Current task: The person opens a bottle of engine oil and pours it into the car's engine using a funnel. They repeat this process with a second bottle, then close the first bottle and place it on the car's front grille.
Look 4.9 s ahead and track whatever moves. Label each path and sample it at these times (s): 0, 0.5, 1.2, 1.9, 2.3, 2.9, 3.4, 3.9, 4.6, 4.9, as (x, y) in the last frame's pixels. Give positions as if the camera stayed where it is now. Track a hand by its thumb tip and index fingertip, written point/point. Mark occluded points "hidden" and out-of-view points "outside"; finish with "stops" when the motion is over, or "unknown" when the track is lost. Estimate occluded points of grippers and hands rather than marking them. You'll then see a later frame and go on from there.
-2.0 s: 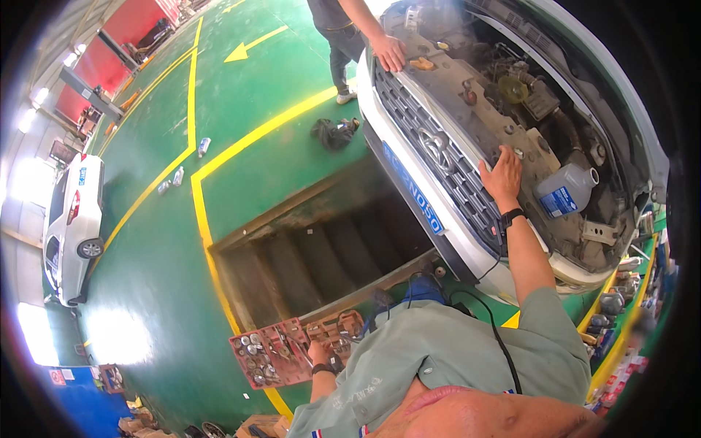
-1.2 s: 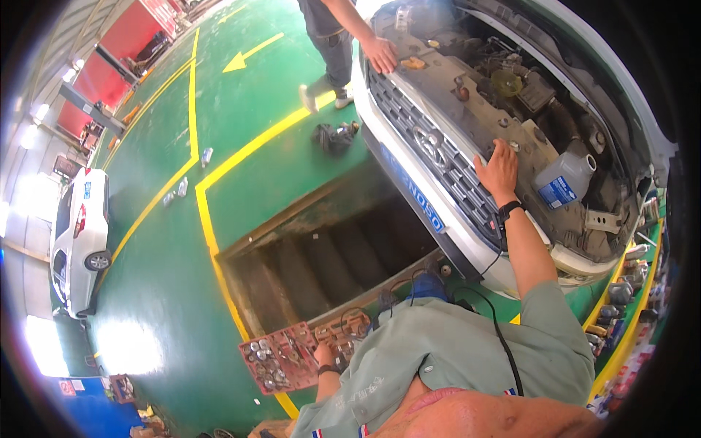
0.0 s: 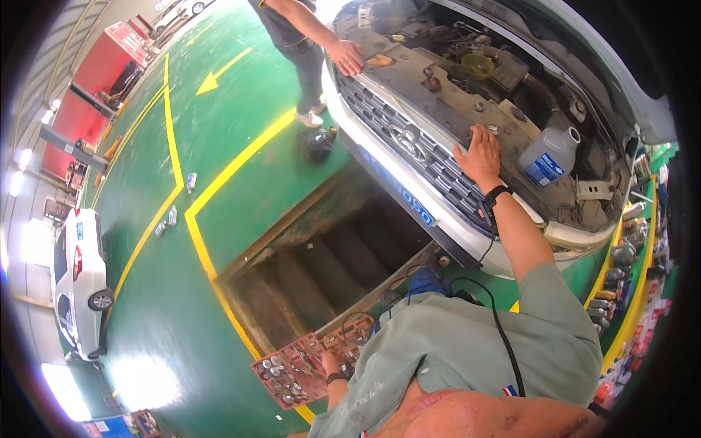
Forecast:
left hand: (331, 350)/(333, 349) (337, 344)/(335, 347) (348, 367)/(351, 368) (353, 389)/(357, 388) (357, 401)/(360, 401) (340, 389)/(342, 388) (330, 390)/(334, 391) (259, 350)/(261, 350) (203, 196)/(204, 199) (199, 176)/(199, 179)
right hand: (459, 146)/(474, 127) (459, 145)/(475, 127) (461, 141)/(479, 122) (459, 145)/(474, 124) (461, 148)/(476, 128) (468, 143)/(483, 122) (467, 128)/(483, 109) (286, 102)/(286, 101) (257, 67)/(259, 70) (272, 89)/(275, 91)

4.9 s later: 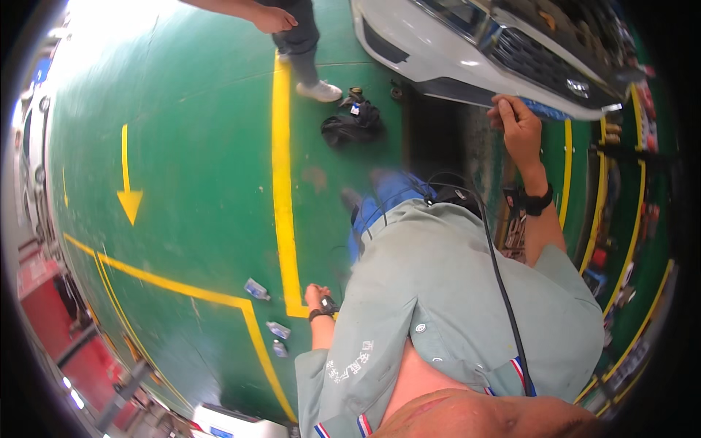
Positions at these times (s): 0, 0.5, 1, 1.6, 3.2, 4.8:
black plastic bag: (352, 125) (352, 125) (352, 125) hidden hidden (346, 144)
left hand: (315, 282)/(318, 283) (271, 187)/(267, 185) (281, 96)/(272, 78) outside outside (276, 4)/outside
right hand: (500, 101)/(492, 99) (517, 153)/(511, 150) (526, 126)/(520, 119) unknown

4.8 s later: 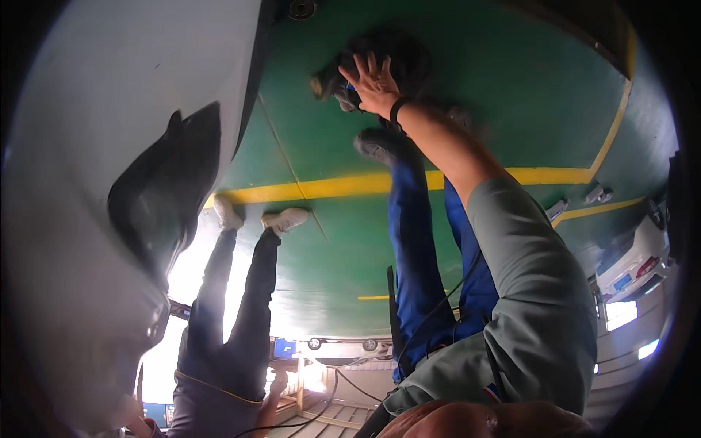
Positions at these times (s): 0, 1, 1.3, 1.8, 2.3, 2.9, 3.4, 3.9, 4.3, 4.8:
gray-brown rag: (328, 83) (332, 82) (353, 135) outside hidden hidden hidden hidden hidden hidden
black plastic bag: (392, 61) (447, 58) (447, 58) hidden hidden hidden hidden hidden hidden hidden
left hand: (176, 279)/(170, 271) (182, 281)/(175, 271) (139, 301)/(132, 292) (53, 351)/(52, 340) unknown
right hand: (368, 97)/(348, 64) (334, 87)/(340, 85) (365, 116)/(354, 119) unknown

